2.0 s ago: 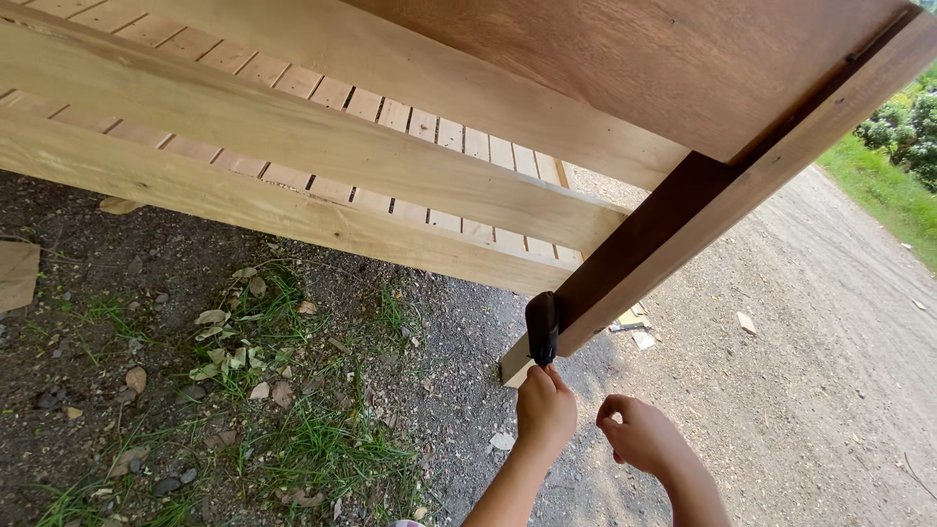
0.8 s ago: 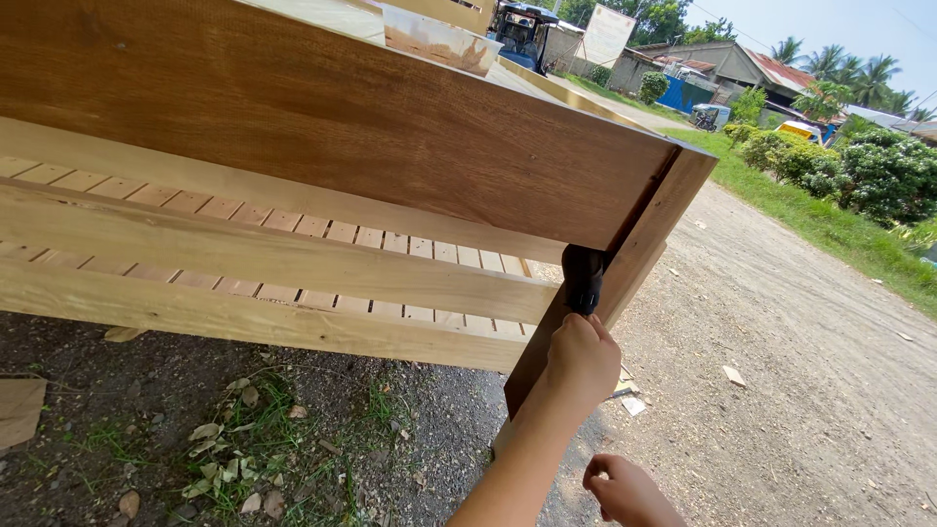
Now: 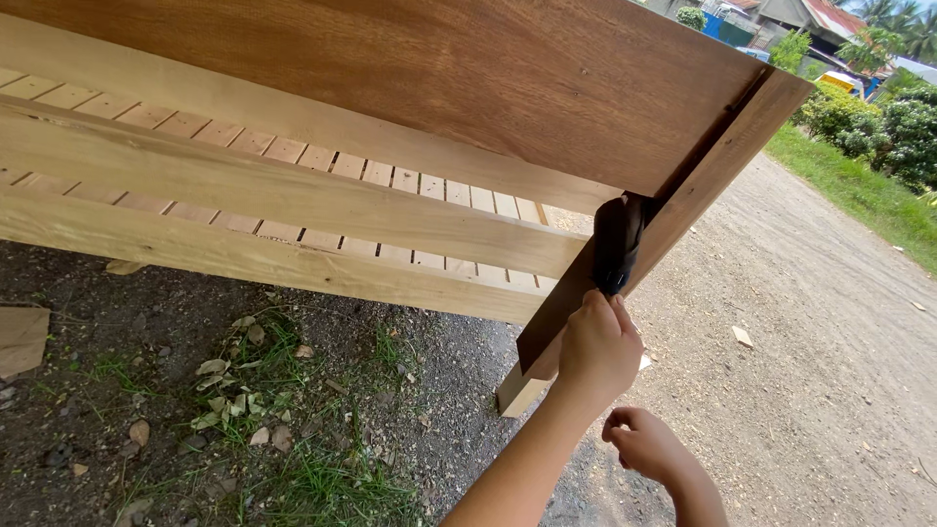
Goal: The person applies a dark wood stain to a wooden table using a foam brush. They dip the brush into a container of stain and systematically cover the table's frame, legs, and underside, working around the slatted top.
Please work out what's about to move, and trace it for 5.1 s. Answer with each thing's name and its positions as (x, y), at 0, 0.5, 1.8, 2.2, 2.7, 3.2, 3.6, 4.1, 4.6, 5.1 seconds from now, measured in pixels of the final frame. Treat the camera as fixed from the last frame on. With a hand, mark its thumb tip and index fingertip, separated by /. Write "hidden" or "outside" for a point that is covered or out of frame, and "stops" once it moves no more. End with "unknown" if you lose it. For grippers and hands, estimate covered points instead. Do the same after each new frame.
dark cloth-wrapped brush with wooden handle: (612, 259) (614, 274) (644, 379) (581, 311) (562, 205) (559, 226) (555, 276) (566, 283) (512, 307) (542, 298)
left hand: (616, 302)/(606, 319) (628, 309)/(620, 319) (668, 406)/(670, 431) (479, 455)/(453, 474) (334, 277)/(315, 279) (322, 285)/(306, 287) (344, 280)/(329, 278) (343, 286)/(329, 284) (361, 288)/(344, 293) (342, 303)/(330, 299)
right hand: (610, 433)/(606, 442) (617, 439)/(618, 450) (661, 448)/(661, 457) (602, 341)/(611, 349) (575, 223)/(584, 221) (569, 233)/(575, 227) (569, 285)/(579, 285) (589, 332)/(595, 320) (517, 406)/(539, 345) (564, 374)/(565, 319)

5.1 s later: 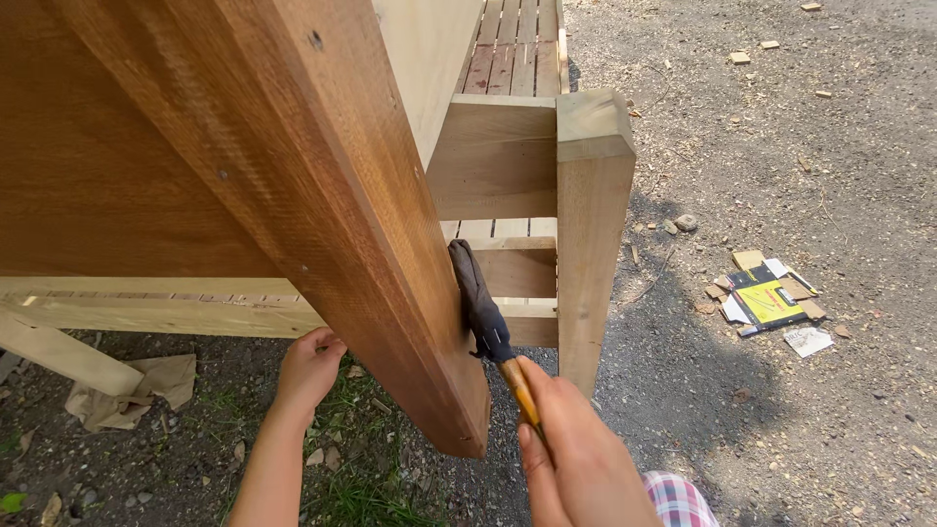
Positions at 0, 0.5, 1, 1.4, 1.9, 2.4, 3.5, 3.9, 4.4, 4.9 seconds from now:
dark cloth-wrapped brush with wooden handle: (490, 329) (488, 247) (495, 271) (521, 331) (539, 351) (544, 357) (530, 296) (561, 185) (505, 221) (444, 331)
left hand: (348, 335)/(346, 328) (349, 316)/(349, 309) (327, 315)/(331, 297) (363, 322)/(371, 303) (373, 365)/(362, 309) (396, 387)/(388, 312) (359, 367)/(347, 295) (363, 354)/(350, 285) (390, 338)/(378, 259) (395, 331)/(393, 294)
right hand: (528, 435)/(523, 357) (524, 263)/(523, 252) (524, 284)/(539, 273) (548, 339)/(567, 331) (561, 357)/(576, 352) (560, 362)/(573, 351) (548, 307)/(557, 294) (575, 198)/(580, 180) (624, 226)/(628, 212) (559, 351)/(561, 337)

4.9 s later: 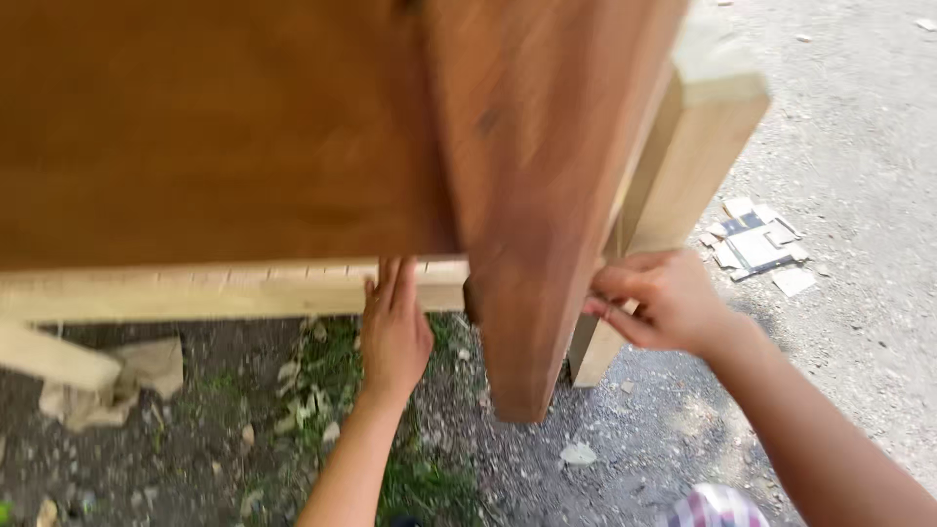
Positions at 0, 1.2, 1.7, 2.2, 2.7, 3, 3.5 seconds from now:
dark cloth-wrapped brush with wooden handle: (471, 300) (574, 398) (504, 421) (508, 425) (518, 446) (543, 459) outside
left hand: (409, 303)/(405, 265) outside/(330, 462) (361, 515)/(331, 452) (380, 499)/(366, 452) outside/(340, 467) outside/(310, 454) outside/(19, 468)
right hand: (593, 312)/(594, 297) (612, 463)/(625, 450) (507, 490)/(523, 432) (522, 495)/(528, 449) (514, 498)/(525, 451) (545, 487)/(528, 472) outside

